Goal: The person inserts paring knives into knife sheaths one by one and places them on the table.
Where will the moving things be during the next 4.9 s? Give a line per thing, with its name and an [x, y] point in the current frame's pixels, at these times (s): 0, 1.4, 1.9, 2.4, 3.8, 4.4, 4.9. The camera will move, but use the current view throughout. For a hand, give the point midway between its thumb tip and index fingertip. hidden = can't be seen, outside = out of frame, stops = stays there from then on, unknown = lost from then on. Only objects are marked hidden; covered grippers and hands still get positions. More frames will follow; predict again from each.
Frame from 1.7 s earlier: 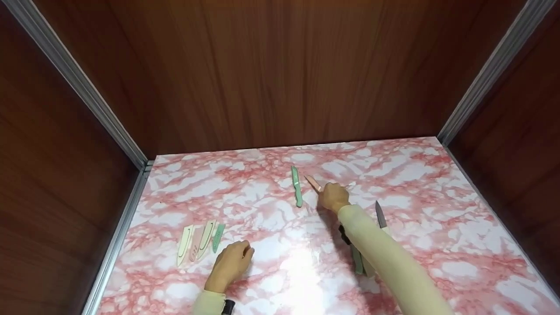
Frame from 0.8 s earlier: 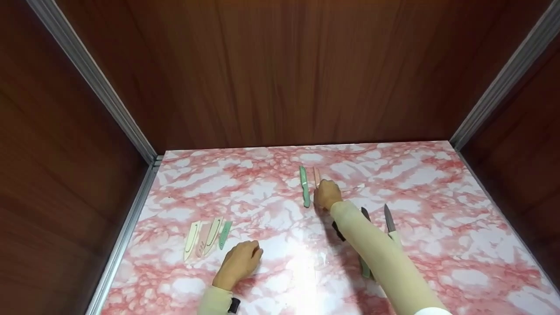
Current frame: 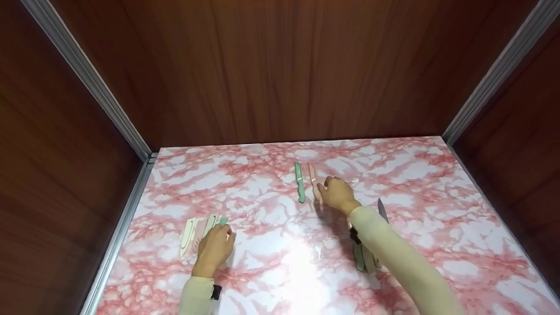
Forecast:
cream knife sheath: [209, 227] [209, 227] [209, 227] [221, 222] [231, 217] [239, 217] [256, 216]
left hand: [239, 231] [219, 227] [217, 224] [215, 224] [233, 220] [241, 222] [258, 219]
right hand: [326, 183] [377, 201] [384, 203] [388, 207] [393, 239] [393, 233] [391, 220]

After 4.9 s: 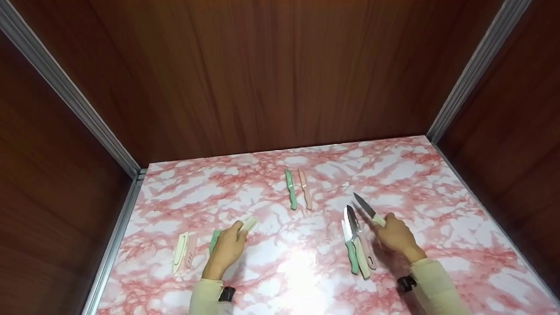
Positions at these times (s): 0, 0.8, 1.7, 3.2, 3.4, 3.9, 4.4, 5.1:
cream-handled knife: [375, 217] [355, 218] [336, 228] [331, 234] [330, 235] [328, 236] [326, 237] [323, 239]
cream knife sheath: [245, 227] [260, 230] [281, 234] [285, 240] [286, 242] [289, 242] [291, 243] [293, 243]
left hand: [251, 229] [266, 231] [283, 235] [287, 240] [288, 241] [289, 242] [291, 242] [294, 244]
right hand: [382, 221] [366, 222] [344, 228] [341, 233] [340, 234] [335, 235] [338, 235] [330, 238]

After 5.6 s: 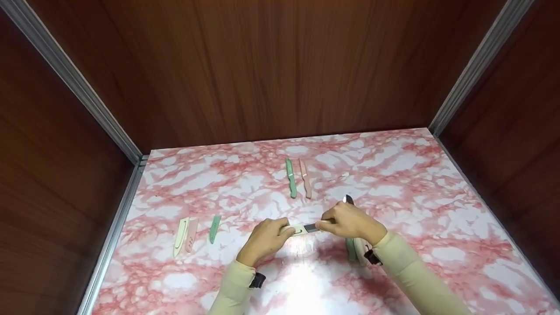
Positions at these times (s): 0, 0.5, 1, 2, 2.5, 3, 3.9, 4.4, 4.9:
cream-handled knife: [318, 226] [318, 226] [318, 226] [317, 226] [316, 226] [317, 227] [318, 228] [317, 226] [326, 214]
cream knife sheath: [294, 229] [295, 229] [297, 230] [297, 229] [297, 230] [300, 229] [302, 229] [303, 228] [305, 217]
left hand: [295, 230] [296, 230] [298, 230] [297, 230] [299, 230] [300, 229] [304, 230] [303, 229] [284, 226]
right hand: [327, 225] [326, 225] [328, 225] [325, 225] [325, 225] [327, 225] [327, 226] [326, 224] [334, 213]

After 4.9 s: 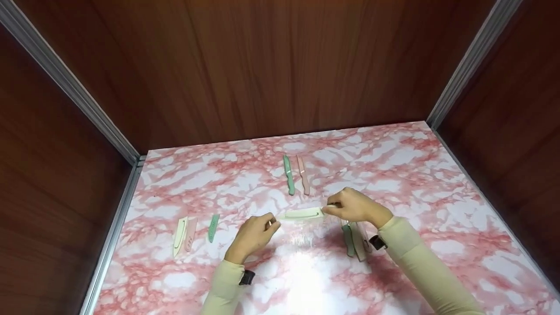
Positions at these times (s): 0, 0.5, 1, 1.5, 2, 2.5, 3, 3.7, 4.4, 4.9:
cream-handled knife: [324, 211] [332, 190] [334, 178] [330, 174] [318, 176] stops
cream knife sheath: [302, 214] [316, 184] [320, 170] [320, 164] [314, 164] stops
pink-handled broad knife: [362, 233] [362, 233] [362, 233] [362, 233] [362, 233] [362, 233] [362, 233] [362, 233] [356, 219] [356, 218]
pink knife sheath: [191, 234] [191, 234] [191, 234] [191, 234] [191, 234] [191, 234] [191, 234] [191, 234] [189, 220] [189, 220]
left hand: [282, 223] [265, 235] [259, 239] [259, 237] [259, 237] [259, 236] [232, 225] [207, 225] [203, 226] [205, 229]
right hand: [332, 209] [340, 191] [340, 178] [334, 176] [324, 180] [322, 177] [336, 179] [359, 207] [365, 223] [366, 224]

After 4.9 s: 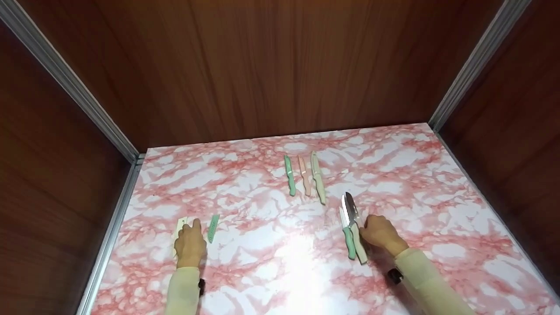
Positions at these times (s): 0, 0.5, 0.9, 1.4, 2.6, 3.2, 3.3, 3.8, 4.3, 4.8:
pink-handled broad knife: [359, 221] [361, 221] [366, 215] [357, 208] [327, 221] [327, 222] [327, 222] [328, 228] [327, 229] [325, 231]
pink knife sheath: [191, 222] [196, 225] [208, 225] [235, 220] [276, 232] [278, 228] [278, 228] [279, 235] [278, 239] [283, 242]
left hand: [204, 229] [206, 229] [216, 220] [245, 215] [280, 228] [284, 227] [284, 227] [284, 232] [285, 234] [289, 236]
right hand: [368, 227] [369, 225] [375, 214] [366, 206] [337, 220] [335, 221] [335, 222] [337, 226] [336, 227] [333, 230]

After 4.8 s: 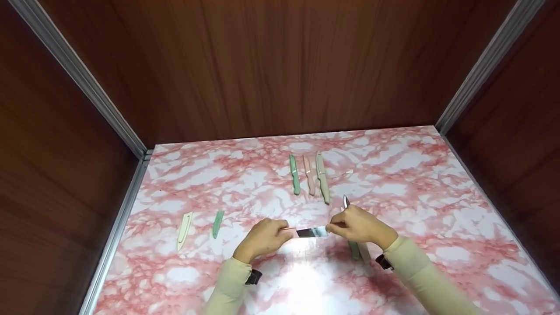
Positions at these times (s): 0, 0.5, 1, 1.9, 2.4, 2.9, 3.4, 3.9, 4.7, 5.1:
pink-handled broad knife: [328, 230] [326, 231] [325, 230] [318, 231] [317, 230] [316, 231] [314, 230] [312, 229] stops
pink knife sheath: [288, 234] [290, 233] [291, 233] [295, 233] [296, 233] [297, 232] [298, 232] stops
right hand: [337, 228] [333, 229] [331, 228] [326, 229] [324, 229] [322, 229] [321, 228] [321, 227] stops

